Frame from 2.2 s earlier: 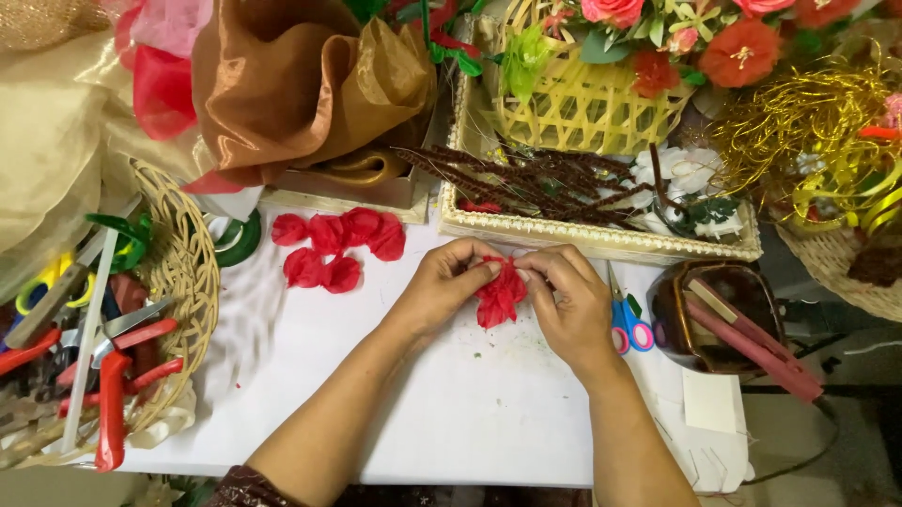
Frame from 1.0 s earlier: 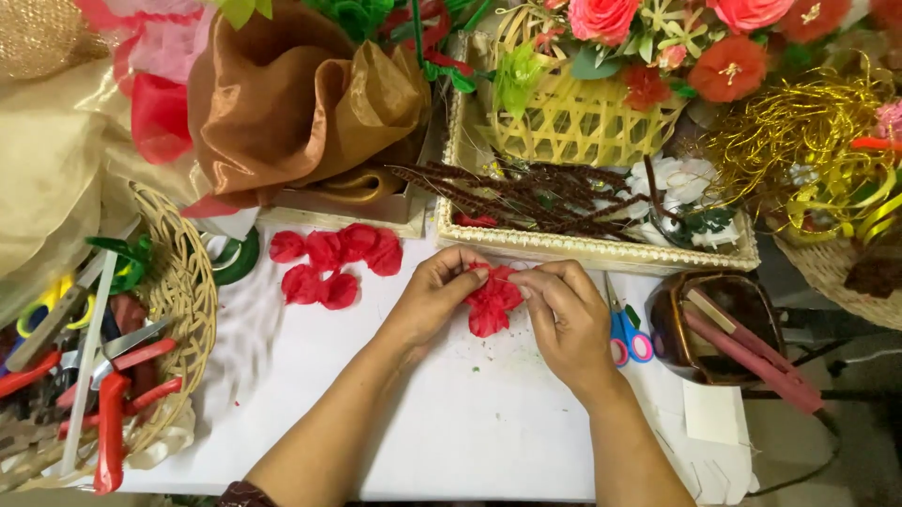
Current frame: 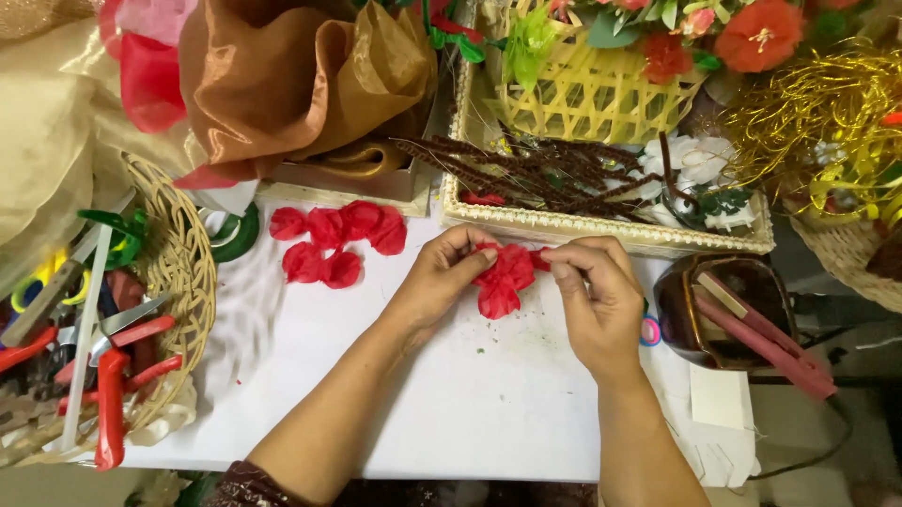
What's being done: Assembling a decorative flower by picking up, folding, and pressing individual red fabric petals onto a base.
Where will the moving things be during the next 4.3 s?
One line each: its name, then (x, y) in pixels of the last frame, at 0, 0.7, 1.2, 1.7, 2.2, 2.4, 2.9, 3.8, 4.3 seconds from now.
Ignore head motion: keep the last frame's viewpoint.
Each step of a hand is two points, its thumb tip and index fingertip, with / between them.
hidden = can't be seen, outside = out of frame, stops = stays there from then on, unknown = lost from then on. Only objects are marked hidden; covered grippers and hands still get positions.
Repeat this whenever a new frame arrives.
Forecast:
right hand: (565, 257)/(547, 252) (606, 263)/(602, 264) (590, 269)/(586, 270) (553, 260)/(547, 254) (537, 265)/(517, 254) (538, 266)/(514, 253) (538, 266)/(514, 251) (531, 260)/(515, 255) (538, 258)/(518, 256)

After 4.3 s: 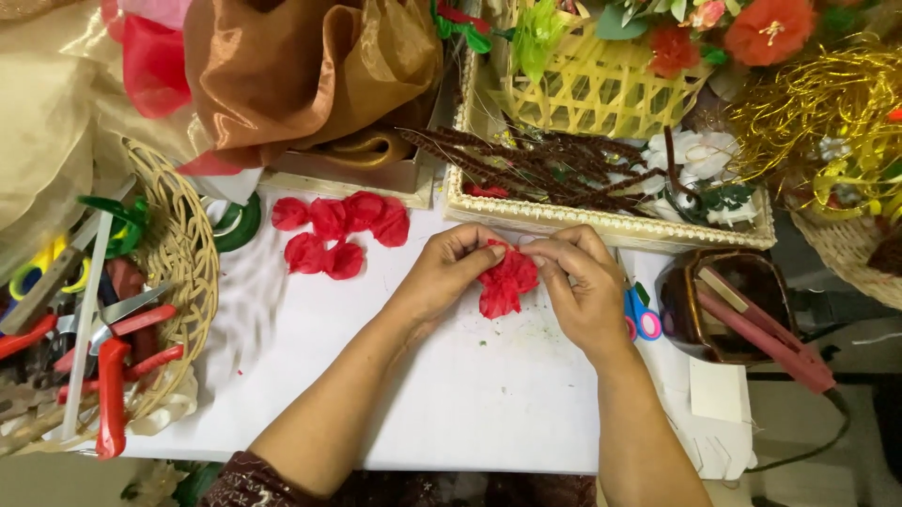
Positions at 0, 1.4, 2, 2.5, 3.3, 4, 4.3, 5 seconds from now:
left hand: (504, 252)/(511, 249) (509, 255)/(514, 255) (514, 269)/(518, 263) (510, 267)/(511, 266) (506, 270)/(512, 268) (506, 265)/(511, 263) (504, 250)/(510, 248) (494, 242)/(499, 241)
right hand: (543, 250)/(523, 247) (533, 254)/(520, 247) (520, 262)/(518, 258) (522, 264)/(516, 258) (556, 256)/(547, 262) (612, 273)/(606, 274) (565, 272)/(564, 265) (564, 276)/(563, 277)

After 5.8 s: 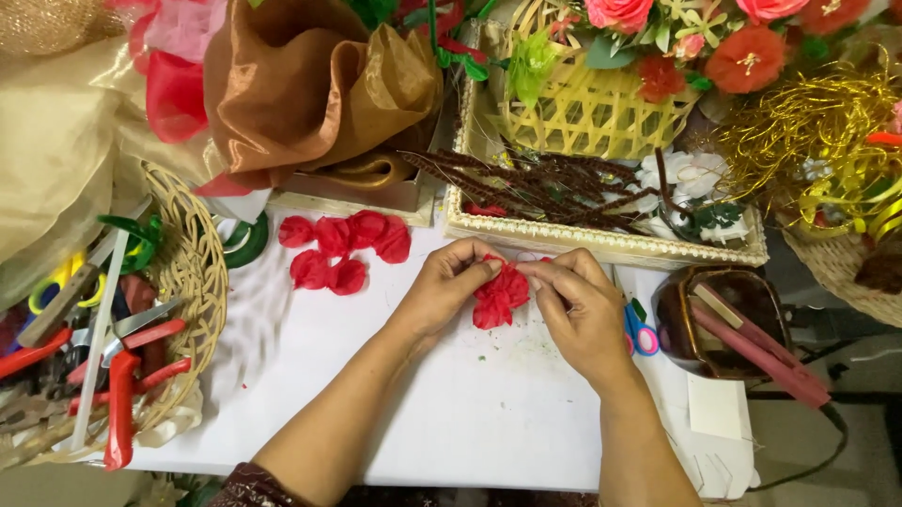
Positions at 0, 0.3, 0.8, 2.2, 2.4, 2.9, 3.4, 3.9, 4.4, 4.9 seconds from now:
red fabric flower: (499, 293) (498, 293) (498, 293) (501, 298) (502, 298) (499, 308) (505, 311) (502, 309) (501, 300) (493, 292)
left hand: (504, 264)/(508, 262) (504, 266)/(505, 263) (504, 267)/(508, 264) (507, 273)/(511, 270) (509, 274)/(515, 272) (512, 281)/(515, 280) (511, 291)/(514, 290) (507, 288)/(512, 288) (501, 273)/(508, 274) (495, 262)/(498, 262)
right hand: (545, 281)/(521, 265) (543, 279)/(520, 263) (543, 279)/(520, 263) (535, 273)/(520, 267) (531, 272)/(519, 268) (516, 281)/(516, 269) (541, 274)/(533, 276) (592, 270)/(585, 271) (601, 277)/(597, 276) (581, 287)/(582, 281)

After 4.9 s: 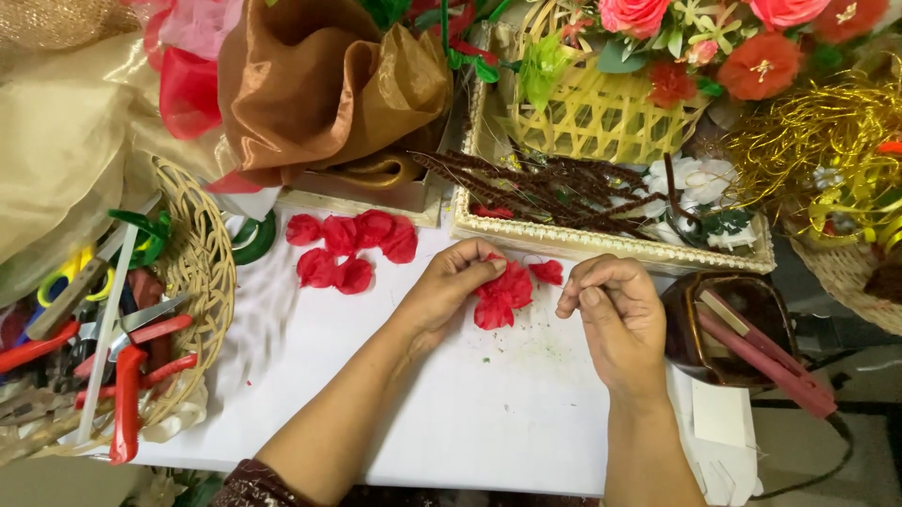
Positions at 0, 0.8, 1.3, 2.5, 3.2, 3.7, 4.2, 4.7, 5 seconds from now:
left hand: (503, 264)/(506, 263) (494, 252)/(500, 257) (504, 261)/(508, 258) (513, 266)/(515, 264) (516, 275)/(520, 270) (519, 281)/(523, 277) (517, 293)/(519, 286) (513, 279)/(526, 267) (509, 269)/(526, 259)
right hand: (589, 290)/(590, 284) (566, 286)/(564, 281) (552, 279)/(547, 276) (547, 279)/(525, 265) (543, 275)/(525, 269) (535, 274)/(530, 266) (520, 282)/(519, 278) (536, 282)/(531, 286) (552, 284)/(547, 284)

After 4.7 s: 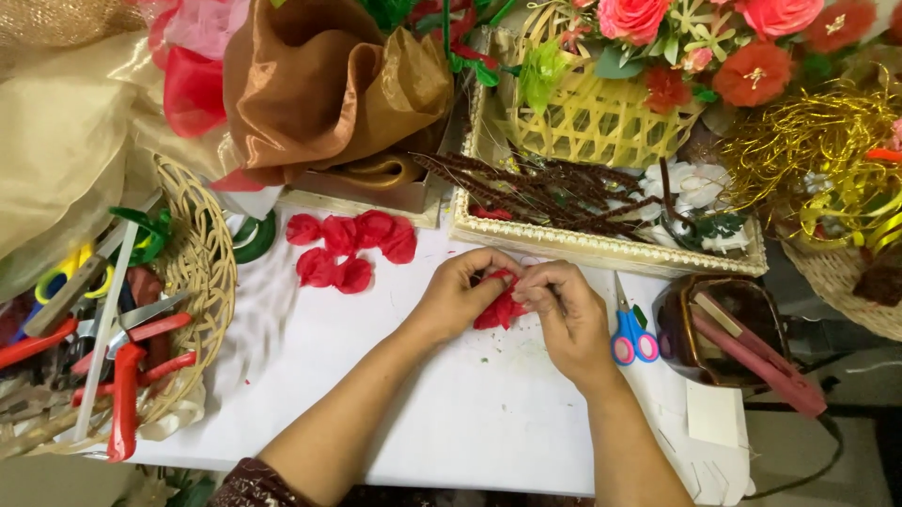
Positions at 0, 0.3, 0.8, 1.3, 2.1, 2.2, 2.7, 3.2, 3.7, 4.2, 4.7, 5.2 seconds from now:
left hand: (512, 280)/(525, 268) (507, 269)/(524, 260) (505, 266)/(518, 254) (504, 266)/(508, 254) (505, 269)/(508, 261) (505, 267)/(509, 260) (502, 262)/(510, 250) (506, 268)/(512, 261) (504, 264)/(511, 260) (508, 268)/(515, 264) (514, 278)/(516, 271) (510, 289)/(516, 280)
right hand: (535, 283)/(530, 286) (550, 285)/(546, 285) (555, 295)/(551, 294) (571, 290)/(568, 289) (582, 278)/(589, 277) (584, 277)/(591, 276) (555, 283)/(555, 281) (539, 278)/(524, 272) (542, 277)/(524, 270) (534, 275)/(518, 270) (521, 279)/(525, 276) (524, 283)/(522, 281)

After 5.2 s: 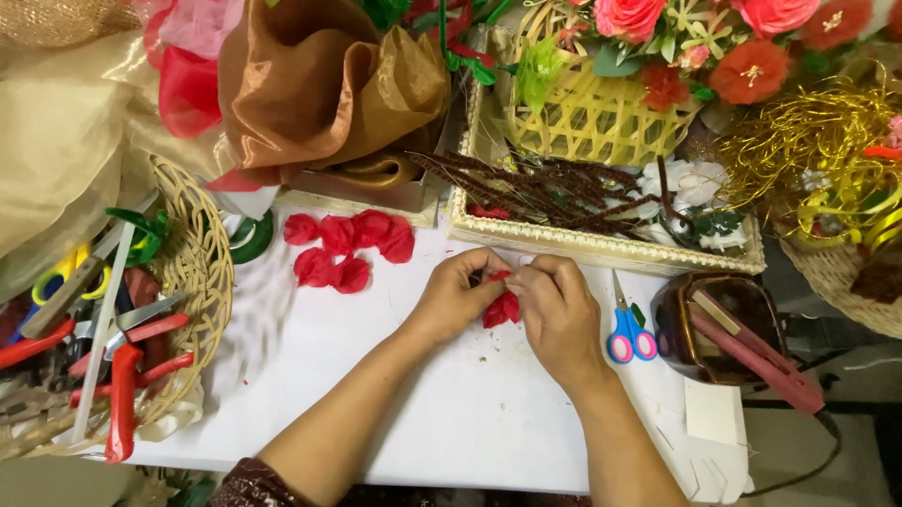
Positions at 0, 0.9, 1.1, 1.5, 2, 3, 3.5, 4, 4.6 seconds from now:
left hand: (508, 288)/(514, 279) (501, 264)/(505, 262) (500, 264)/(505, 261) (502, 263)/(512, 253) (507, 275)/(518, 264) (504, 272)/(509, 267) stops
right hand: (521, 282)/(519, 280) (557, 287)/(553, 288) (548, 298)/(545, 298) (539, 275)/(533, 268) (530, 279)/(523, 272) (571, 276)/(569, 274) (567, 281)/(563, 279) (557, 291)/(554, 289) (537, 274)/(522, 270)

